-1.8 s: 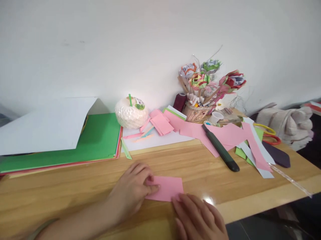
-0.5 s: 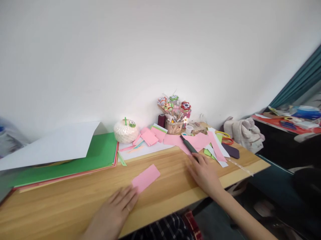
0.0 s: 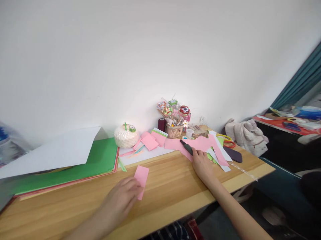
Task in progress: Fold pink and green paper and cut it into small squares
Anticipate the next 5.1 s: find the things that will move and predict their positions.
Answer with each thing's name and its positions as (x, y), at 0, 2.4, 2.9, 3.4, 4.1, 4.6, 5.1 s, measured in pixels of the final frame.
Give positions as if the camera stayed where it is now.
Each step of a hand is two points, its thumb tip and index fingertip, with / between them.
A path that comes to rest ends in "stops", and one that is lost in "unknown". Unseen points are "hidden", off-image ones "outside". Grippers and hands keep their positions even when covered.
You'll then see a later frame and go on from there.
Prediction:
dark green utility knife: (190, 149) hidden hidden (168, 215) (159, 185) (165, 161) (159, 146)
left hand: (138, 192)/(144, 193) (136, 186)/(139, 180) (138, 192)/(140, 177) (138, 192)/(140, 178) (139, 192)/(140, 176) (138, 193)/(140, 177) (143, 213)/(148, 189)

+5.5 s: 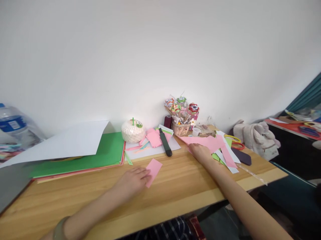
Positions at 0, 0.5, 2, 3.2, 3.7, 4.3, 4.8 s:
small folded pink paper: (152, 172) (149, 163) (145, 157) (158, 138) stops
large pink paper sheet: (195, 142) (162, 181) (156, 174) (150, 172) stops
small pink paper rectangle: hidden hidden (155, 137) (142, 176) stops
left hand: (147, 183)/(151, 179) (142, 171)/(145, 166) (138, 157)/(136, 159) (137, 203)/(134, 194) (136, 200)/(135, 193) stops
right hand: (188, 149)/(190, 144) (170, 187)/(168, 186) (159, 133)/(163, 126) (145, 173)/(142, 172) (143, 172)/(140, 173) stops

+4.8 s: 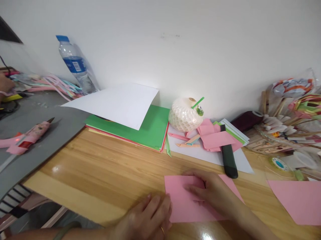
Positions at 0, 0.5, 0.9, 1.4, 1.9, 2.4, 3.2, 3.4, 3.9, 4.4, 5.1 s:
large pink paper sheet: (201, 199) (201, 199) (201, 199) (201, 199) (202, 199) (201, 199) (202, 201) (206, 201) (208, 203) (209, 204) (204, 198)
left hand: (170, 219)/(171, 204) (172, 219)/(171, 205) (171, 219)/(171, 205) (171, 219)/(172, 204) (171, 220)/(171, 205) (172, 221)/(171, 206) (171, 221)/(170, 206) (170, 222)/(170, 206) (177, 233)/(172, 207) (180, 232)/(175, 206) (169, 202)/(174, 201)
right hand: (186, 184)/(181, 180) (187, 185)/(182, 182) (186, 185)/(182, 182) (186, 184)/(182, 181) (187, 185)/(182, 181) (187, 185)/(182, 181) (203, 193)/(193, 180) (194, 213)/(186, 198) (205, 219)/(197, 200) (212, 216)/(198, 203) (194, 204)/(198, 205)

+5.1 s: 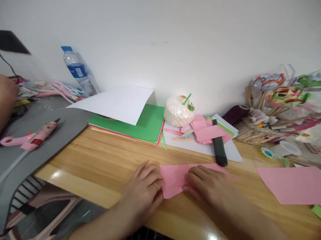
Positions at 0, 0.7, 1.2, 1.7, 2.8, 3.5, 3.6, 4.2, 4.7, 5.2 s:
large pink paper sheet: (193, 179) (195, 175) (195, 173) (196, 173) (193, 177) (194, 178) (195, 178) (190, 177) (193, 187) (196, 191)
left hand: (163, 185)/(167, 184) (152, 183)/(160, 178) (149, 183)/(160, 179) (155, 188)/(162, 187) (157, 194)/(165, 187) (150, 192)/(166, 190) (150, 192)/(166, 191) (149, 194)/(165, 190) (151, 189)/(164, 192) (170, 185)/(176, 181)
right hand: (186, 187)/(190, 188) (178, 174)/(181, 180) (175, 172)/(179, 180) (174, 168)/(178, 176) (196, 169)/(202, 177) (238, 192)/(233, 177) (201, 219)/(195, 186) (222, 213)/(224, 179) (237, 190)/(227, 174) (197, 183)/(189, 170)

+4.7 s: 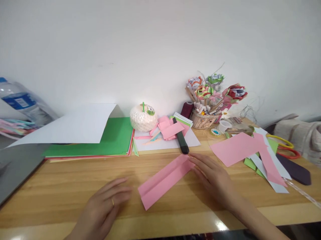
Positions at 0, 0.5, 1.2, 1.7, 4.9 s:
large pink paper sheet: (167, 180) (168, 183) (181, 184) (187, 188) (169, 189)
small pink paper rectangle: hidden (153, 177) (163, 126) (168, 129) hidden
left hand: (121, 199)/(134, 195) (144, 187)/(149, 181) (154, 133)/(152, 131) (167, 195)/(169, 187) (182, 203)/(177, 171)
right hand: (193, 168)/(186, 159) (167, 175)/(160, 167) (182, 163)/(177, 157) (179, 140)/(181, 134) unknown

